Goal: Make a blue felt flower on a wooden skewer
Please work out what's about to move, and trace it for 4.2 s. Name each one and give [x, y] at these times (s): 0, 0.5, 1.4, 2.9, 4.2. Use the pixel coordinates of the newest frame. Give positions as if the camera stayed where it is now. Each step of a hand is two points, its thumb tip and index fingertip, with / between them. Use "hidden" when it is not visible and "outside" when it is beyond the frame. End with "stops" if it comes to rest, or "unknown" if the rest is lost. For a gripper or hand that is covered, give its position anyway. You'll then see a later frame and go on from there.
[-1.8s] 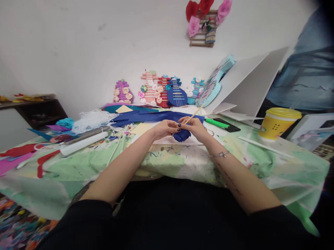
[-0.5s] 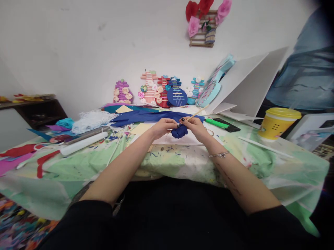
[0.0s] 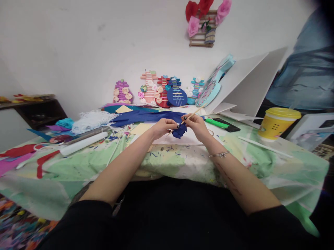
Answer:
wooden skewer: [192, 115] [190, 114] [185, 102] [186, 103] [194, 113]
left hand: [180, 128]/[178, 128] [179, 127]/[179, 127] [177, 121]/[176, 121] [178, 121]/[177, 121] [182, 127]/[180, 126]
right hand: [182, 117]/[183, 119] [183, 117]/[183, 119] [185, 123]/[185, 119] [182, 122]/[185, 123] [189, 114]/[188, 116]

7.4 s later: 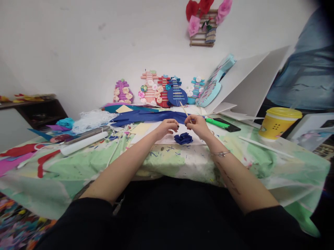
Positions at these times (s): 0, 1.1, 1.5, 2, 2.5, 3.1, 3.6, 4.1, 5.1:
blue felt flower: [183, 138] [181, 134] stops
wooden skewer: [186, 115] [186, 130] [185, 132] [182, 127] [180, 122] [183, 119] [185, 120] stops
right hand: [188, 124]/[186, 123] [183, 132]/[183, 133] [181, 136]/[179, 134] [181, 133]/[182, 133] [181, 130]/[179, 129] [183, 128]/[182, 128] stops

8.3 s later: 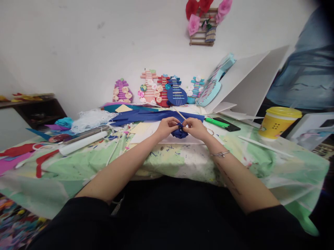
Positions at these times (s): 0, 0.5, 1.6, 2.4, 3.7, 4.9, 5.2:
wooden skewer: [185, 119] [183, 119] [183, 119] [185, 123] [185, 123] [192, 123] [193, 123]
right hand: [184, 129]/[182, 128] [183, 129]/[182, 129] [182, 127]/[182, 126] [187, 122]/[188, 129] [185, 122]/[188, 127] [182, 123]/[189, 128] [182, 123]/[188, 128]

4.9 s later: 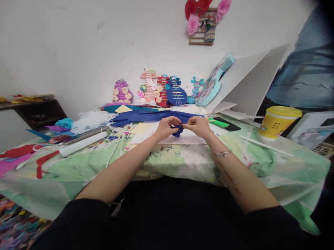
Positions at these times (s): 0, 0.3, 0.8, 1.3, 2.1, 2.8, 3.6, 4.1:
blue felt flower: [177, 131] [179, 133] [179, 132] [178, 129] [183, 134] [181, 132] stops
wooden skewer: [192, 123] [193, 123] [193, 123] [194, 114] [209, 116] [209, 115] [209, 117] [208, 118]
right hand: [181, 123]/[189, 128] [182, 123]/[188, 128] [182, 125]/[187, 128] [202, 111]/[199, 110] [185, 128]/[184, 124] [184, 125]/[183, 125] [185, 128]/[183, 126] [183, 125]/[184, 125]

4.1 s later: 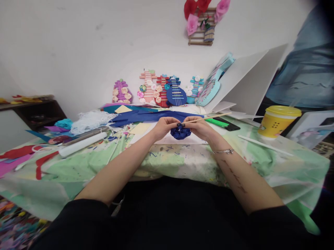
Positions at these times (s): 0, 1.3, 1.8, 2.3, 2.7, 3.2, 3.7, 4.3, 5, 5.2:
left hand: [181, 124]/[180, 124] [181, 126]/[180, 124] [180, 128]/[180, 126] [180, 128]/[180, 126] [182, 126]/[182, 128] [182, 127]/[181, 129] [182, 129]/[183, 128] [182, 128]/[180, 128] [183, 129]/[179, 129] [182, 130]/[177, 130]
right hand: [183, 125]/[184, 125] [184, 122]/[182, 122] [184, 126]/[182, 122] [183, 126]/[182, 122] [183, 127]/[182, 122] [184, 126]/[182, 120] [185, 127]/[183, 120] [185, 118]/[183, 126] [182, 123]/[183, 127] [182, 125]/[183, 129]

